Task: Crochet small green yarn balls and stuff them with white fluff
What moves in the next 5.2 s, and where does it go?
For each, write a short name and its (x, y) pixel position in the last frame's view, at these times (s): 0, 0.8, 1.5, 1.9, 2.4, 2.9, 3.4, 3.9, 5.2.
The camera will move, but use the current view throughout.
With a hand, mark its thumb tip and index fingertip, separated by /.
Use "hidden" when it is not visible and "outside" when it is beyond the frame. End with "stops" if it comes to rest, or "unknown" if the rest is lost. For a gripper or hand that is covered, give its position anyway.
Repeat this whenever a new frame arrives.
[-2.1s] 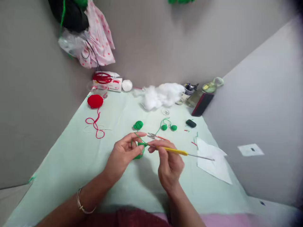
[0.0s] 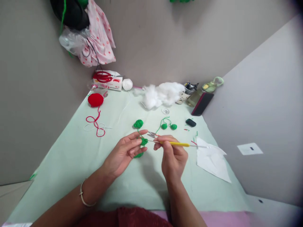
yellow-handled crochet hook: (178, 144) (170, 141) (173, 152) (159, 156) (168, 139) (163, 156) (168, 143) (172, 140) (169, 142)
small green crochet piece: (144, 142) (147, 144) (144, 142) (141, 149) (146, 146) (142, 145) (145, 144) (143, 144) (146, 144)
left hand: (143, 139)/(147, 132) (146, 142)/(148, 132) (144, 139)/(148, 133) (146, 141)/(146, 130) (147, 144)/(150, 134) (144, 141)/(144, 131) (145, 142)/(148, 132) (145, 140)/(147, 132) (146, 143)/(147, 131)
right hand: (164, 141)/(156, 141) (157, 139)/(151, 139) (157, 145)/(151, 142) (149, 145)/(143, 141) (156, 138)/(151, 139) (151, 148)/(144, 143) (156, 140)/(149, 141) (160, 139)/(153, 140) (153, 141)/(147, 140)

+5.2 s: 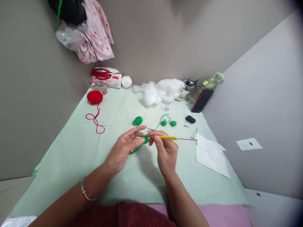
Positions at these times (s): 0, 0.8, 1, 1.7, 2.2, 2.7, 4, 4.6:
yellow-handled crochet hook: (169, 137) (170, 133) (171, 132) (172, 135) (173, 138) (170, 134) (160, 151) (170, 137)
right hand: (153, 136)/(147, 136) (159, 133)/(153, 134) (162, 133)/(154, 136) (162, 135)/(154, 135) (159, 136)/(153, 134) (160, 133)/(155, 134) (153, 141)/(146, 139) (155, 136)/(152, 136)

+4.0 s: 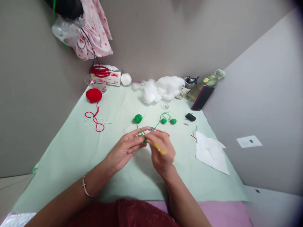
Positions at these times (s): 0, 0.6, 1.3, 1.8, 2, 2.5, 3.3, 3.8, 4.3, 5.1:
yellow-handled crochet hook: (160, 148) (170, 134) (155, 156) (163, 145) (170, 144) (171, 130) (175, 132) (156, 155) (169, 136) (170, 132)
right hand: (153, 139)/(145, 136) (155, 134)/(152, 133) (150, 142)/(143, 138) (150, 139)/(144, 136) (156, 138)/(150, 135) (163, 131)/(156, 134) (165, 132)/(159, 133) (150, 142)/(141, 138) (156, 133)/(150, 133) (161, 131)/(155, 133)

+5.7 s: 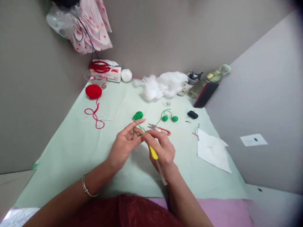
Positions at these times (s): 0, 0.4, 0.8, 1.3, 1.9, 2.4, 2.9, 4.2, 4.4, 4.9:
yellow-handled crochet hook: (154, 153) (171, 132) (169, 142) (172, 129) (157, 151) (163, 141) (168, 130) (173, 132) (170, 137) (176, 133)
left hand: (146, 134)/(144, 121) (147, 135)/(149, 124) (144, 132)/(149, 126) (146, 135)/(148, 126) (147, 133)/(150, 125) (147, 133)/(147, 122) (148, 137)/(150, 126) (146, 136)/(145, 124) (145, 136)/(143, 124) (144, 132)/(148, 123)
right hand: (149, 139)/(141, 134) (159, 131)/(152, 132) (154, 136)/(149, 132) (162, 128)/(155, 130) (150, 139)/(143, 135) (150, 135)/(144, 132) (156, 130)/(150, 130) (161, 133)/(154, 133) (155, 136)/(149, 132) (164, 131)/(156, 131)

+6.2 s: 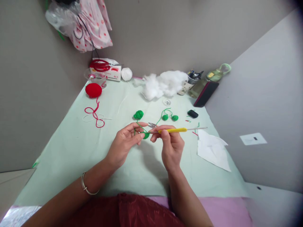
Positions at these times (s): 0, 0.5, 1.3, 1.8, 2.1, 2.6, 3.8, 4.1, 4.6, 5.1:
yellow-handled crochet hook: (175, 131) (179, 135) (169, 132) (174, 129) (171, 146) (177, 132) (170, 136) (173, 140) (173, 131) (172, 127)
left hand: (146, 133)/(147, 125) (144, 129)/(148, 122) (147, 133)/(149, 124) (145, 133)/(147, 125) (144, 132)/(145, 124) (144, 130)/(148, 123) (146, 131)/(145, 119) (147, 131)/(150, 125) stops
right hand: (164, 130)/(156, 131) (164, 133)/(156, 130) (157, 130)/(151, 129) (164, 129)/(156, 130) (155, 140)/(149, 135) (164, 131)/(157, 130) (154, 134)/(146, 132) (157, 134)/(150, 131) (162, 129)/(154, 130) (164, 126)/(158, 130)

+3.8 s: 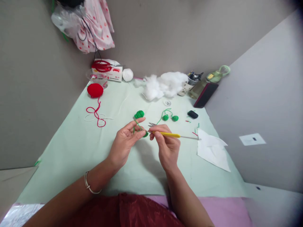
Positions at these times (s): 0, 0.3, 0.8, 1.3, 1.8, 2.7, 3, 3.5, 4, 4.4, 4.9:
yellow-handled crochet hook: (170, 135) (173, 139) (174, 130) (172, 127) (173, 136) (158, 150) (174, 130) (174, 127) (154, 151) (179, 132) (177, 131)
left hand: (147, 130)/(146, 119) (148, 130)/(151, 124) (147, 131)/(148, 123) (148, 133)/(150, 124) (145, 134)/(147, 125) (148, 132)/(147, 121) (148, 132)/(149, 123) (146, 132)/(149, 124) stops
right hand: (155, 133)/(147, 131) (158, 133)/(151, 130) (163, 129)/(155, 129) (165, 125)/(158, 129) (158, 134)/(151, 133) (149, 137)/(143, 133) (161, 129)/(154, 129) (166, 127)/(158, 130) (148, 138)/(140, 133) (167, 131)/(159, 131) (166, 128)/(159, 129)

